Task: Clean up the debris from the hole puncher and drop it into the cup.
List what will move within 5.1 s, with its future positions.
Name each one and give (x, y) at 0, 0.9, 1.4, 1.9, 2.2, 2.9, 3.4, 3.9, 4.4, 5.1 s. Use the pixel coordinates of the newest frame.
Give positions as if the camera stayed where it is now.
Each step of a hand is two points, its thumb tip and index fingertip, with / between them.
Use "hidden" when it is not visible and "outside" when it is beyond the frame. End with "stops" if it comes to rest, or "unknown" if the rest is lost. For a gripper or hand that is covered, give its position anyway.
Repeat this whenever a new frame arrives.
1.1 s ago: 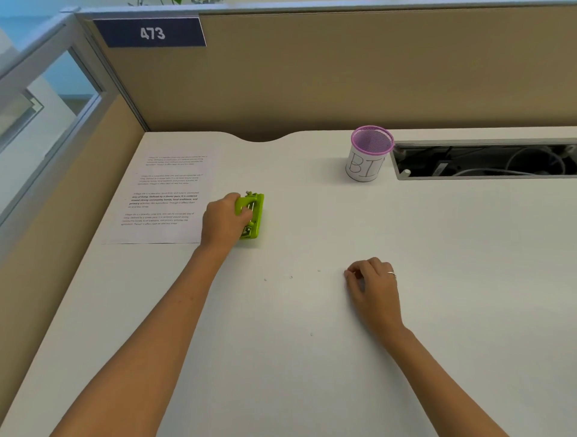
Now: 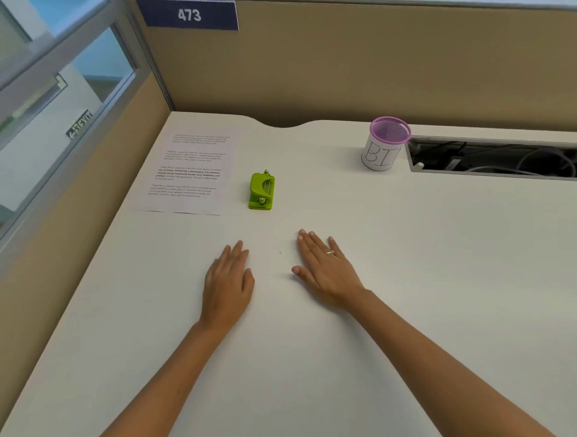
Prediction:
tiny paper punch scraps: (281, 253) (281, 253) hidden hidden hidden hidden (370, 232) hidden hidden hidden
left hand: (244, 274)/(244, 253) (273, 304)/(268, 275) (271, 301)/(268, 273) (273, 292)/(271, 265) (274, 287)/(275, 261) (276, 283)/(279, 258) (295, 273)/(295, 248) (311, 250)/(312, 228) (311, 248)/(312, 227) (287, 270)/(293, 253)
right hand: (296, 265)/(301, 235) (328, 336)/(348, 295) (309, 304)/(325, 268) (318, 291)/(306, 278) (327, 301)/(313, 279) (336, 305)/(320, 306) (372, 231)/(371, 228) (418, 129)/(419, 125) (413, 115)/(406, 115) (438, 222)/(438, 219)

